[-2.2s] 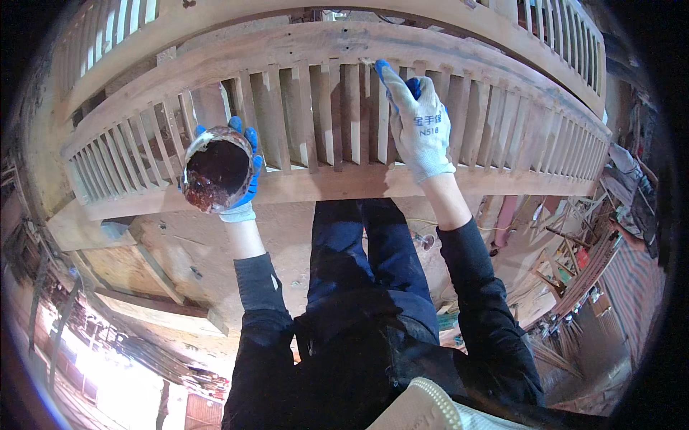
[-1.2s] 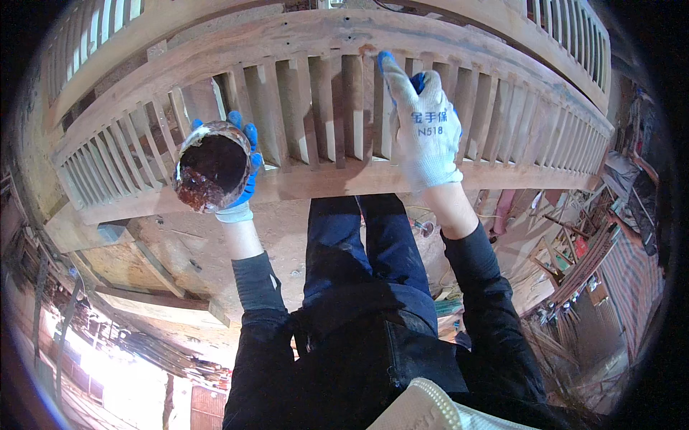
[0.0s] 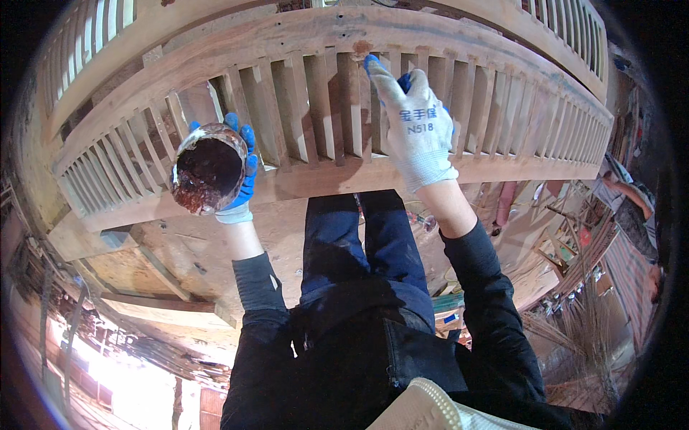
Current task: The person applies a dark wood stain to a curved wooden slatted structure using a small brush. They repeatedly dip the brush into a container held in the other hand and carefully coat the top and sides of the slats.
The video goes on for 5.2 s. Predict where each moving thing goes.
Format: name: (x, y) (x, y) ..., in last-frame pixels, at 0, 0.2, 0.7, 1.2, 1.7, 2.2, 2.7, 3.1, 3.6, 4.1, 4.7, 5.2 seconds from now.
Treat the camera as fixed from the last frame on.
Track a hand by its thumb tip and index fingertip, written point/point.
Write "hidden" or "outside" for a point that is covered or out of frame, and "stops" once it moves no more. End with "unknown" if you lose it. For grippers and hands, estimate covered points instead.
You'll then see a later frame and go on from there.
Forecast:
round container of dark stain: (209, 169) (210, 169) (211, 169) (214, 169) (221, 165) (211, 167) (208, 168) (229, 158) (205, 168) (222, 166) (205, 171) (200, 171)
small flat metal applicator: (360, 58) (375, 45) (336, 52) (347, 53) (333, 44) (341, 58) (344, 54) (331, 58) (347, 55) (360, 35) (348, 34) (338, 43)
left hand: (180, 158)/(194, 122) (182, 156)/(196, 121) (181, 162)/(198, 124) (183, 160)/(199, 122) (190, 149)/(212, 117) (185, 152)/(207, 120) (181, 157)/(215, 117) (190, 148)/(212, 117) (182, 155)/(219, 117) (190, 148)/(205, 119) (184, 158)/(203, 121) (179, 163)/(199, 122)
right hand: (395, 99)/(376, 59) (403, 91)/(387, 53) (371, 98)/(350, 55) (373, 102)/(357, 61) (377, 88)/(348, 51) (370, 104)/(351, 69) (372, 100)/(355, 61) (366, 100)/(344, 64) (378, 105)/(358, 62) (421, 63)/(378, 34) (412, 35)/(362, 30) (398, 22)/(353, 40)

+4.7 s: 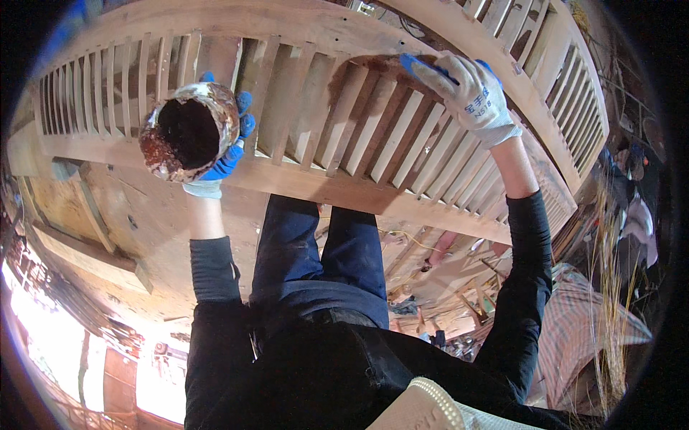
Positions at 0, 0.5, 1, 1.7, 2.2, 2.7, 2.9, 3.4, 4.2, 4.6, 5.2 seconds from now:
round container of dark stain: (189, 132) (185, 130) (188, 125) (194, 124) (193, 122) (189, 119) (187, 116) (193, 119) (195, 116) (233, 102) (251, 96)
small flat metal applicator: (392, 58) (377, 60) (376, 52) (383, 61) (386, 74) (386, 62) (382, 58) (381, 63) (378, 67) (390, 122) (253, 83)
left hand: (173, 110)/(209, 77) (165, 113)/(205, 76) (165, 112)/(207, 74) (165, 115)/(208, 74) (164, 115)/(205, 75) (169, 112)/(203, 75) (166, 109)/(204, 71) (178, 106)/(213, 74) (185, 100)/(216, 71) (166, 113)/(229, 76) (179, 107)/(237, 73)
right hand: (445, 85)/(409, 62) (438, 68)/(394, 66) (431, 72)/(394, 52) (436, 82)/(399, 63) (434, 106)/(400, 72) (421, 110)/(405, 67) (406, 112)/(397, 67) (383, 120)/(389, 79) (390, 126)/(383, 88) (414, 147)/(400, 123) (257, 117)/(254, 101)

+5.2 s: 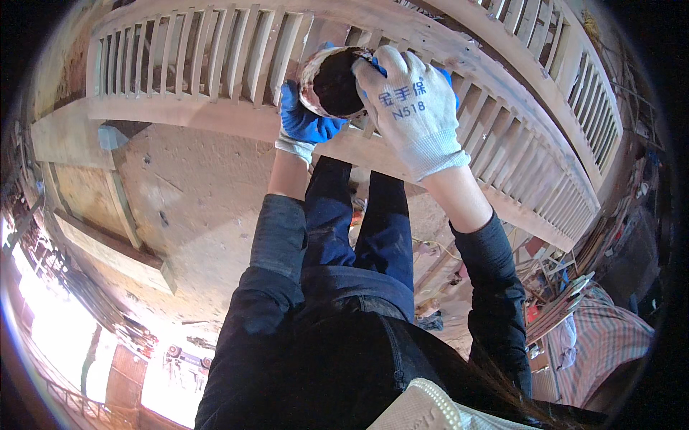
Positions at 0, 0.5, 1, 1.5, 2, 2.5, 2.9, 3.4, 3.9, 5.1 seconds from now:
round container of dark stain: (336, 82) (336, 84) (341, 81) (330, 87) (315, 90) (315, 90) (318, 90) (316, 87) (316, 87) (307, 58)
small flat metal applicator: (369, 58) (372, 66) (367, 96) (413, 124) (477, 67) (451, 71) (448, 77) (457, 71) (458, 71) (429, 172)
left hand: (264, 82)/(326, 60) (273, 79)/(322, 58) (276, 76)/(330, 54) (269, 83)/(316, 57) (266, 78)/(321, 59) (267, 78)/(321, 60) (262, 80)/(322, 60) (264, 80)/(326, 59) (266, 77)/(327, 58) (257, 60)/(337, 40)
right hand: (369, 86)/(368, 73) (364, 93)/(368, 79) (405, 95)/(390, 93) (445, 125)/(425, 119) (483, 100)/(490, 74) (460, 107)/(460, 77) (451, 107)/(460, 101) (465, 107)/(468, 75) (465, 106)/(467, 76) (423, 208)/(434, 186)

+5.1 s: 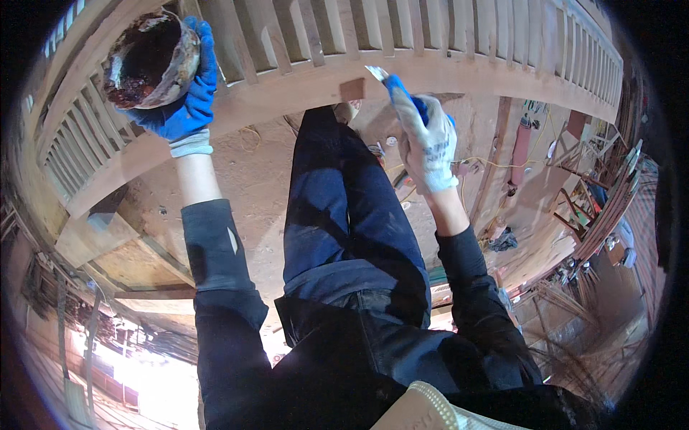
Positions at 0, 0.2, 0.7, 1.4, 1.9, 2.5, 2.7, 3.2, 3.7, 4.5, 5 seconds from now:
small flat metal applicator: (378, 73) (359, 54) (356, 70) (362, 75) (395, 62) (382, 69) (398, 57) (391, 75) (359, 70) (325, 79) (334, 60)
right hand: (401, 121)/(391, 85) (390, 103)/(372, 72) (398, 112)/(369, 73) (396, 120)/(378, 81) (417, 113)/(406, 76) (410, 113)/(402, 73) (414, 110)/(408, 69) (421, 122)/(411, 82) (393, 122)/(372, 80) (358, 125)/(338, 87) (377, 103)/(347, 62)

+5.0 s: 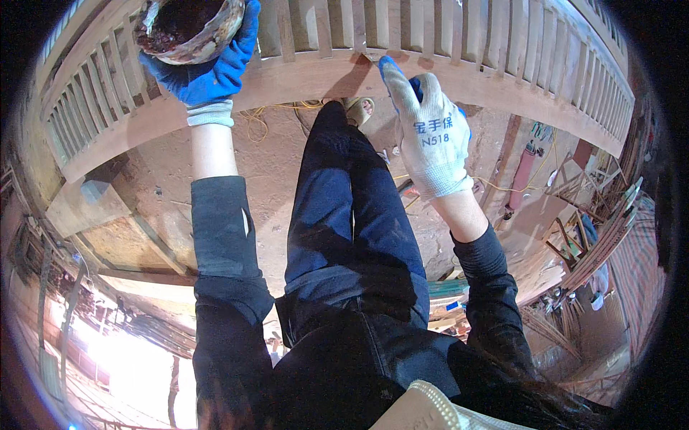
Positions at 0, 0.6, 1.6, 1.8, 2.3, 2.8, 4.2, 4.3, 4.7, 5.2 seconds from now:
round container of dark stain: (189, 25) hidden hidden hidden (204, 41) (207, 42) (207, 42) (191, 45) (197, 38) (151, 51)
small flat metal applicator: (372, 59) (334, 66) (330, 61) (327, 78) (324, 72) (298, 69) (268, 66) (268, 69) (272, 84) (276, 64)
right hand: (407, 109)/(386, 63) (367, 112)/(343, 73) (363, 112)/(342, 73) (364, 124)/(340, 87) (365, 119)/(334, 74) (337, 106)/(305, 70) (310, 105)/(281, 74) (311, 109)/(283, 82) (312, 124)/(279, 97) (307, 109)/(282, 69)

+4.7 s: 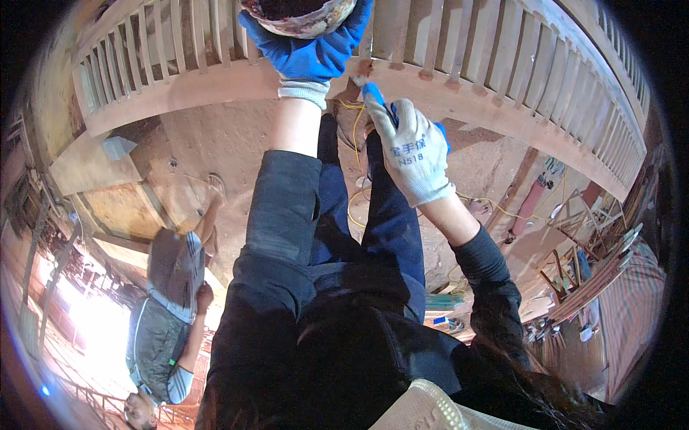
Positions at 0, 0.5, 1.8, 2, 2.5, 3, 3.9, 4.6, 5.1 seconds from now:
round container of dark stain: (298, 13) (236, 11) (214, 28) (217, 26) (219, 24) (214, 23) stops
small flat metal applicator: (360, 81) (372, 64) outside outside outside outside outside outside outside
left hand: (229, 24)/outside (168, 39)/outside (179, 32)/outside (187, 27)/outside (186, 26)/outside (175, 31)/outside (172, 29)/outside (174, 31)/outside (168, 31)/outside
right hand: (388, 126)/(366, 94) (390, 112)/(379, 70) outside (407, 8)/outside (402, 5)/outside outside (397, 8)/outside (459, 14)/outside (440, 9)/outside

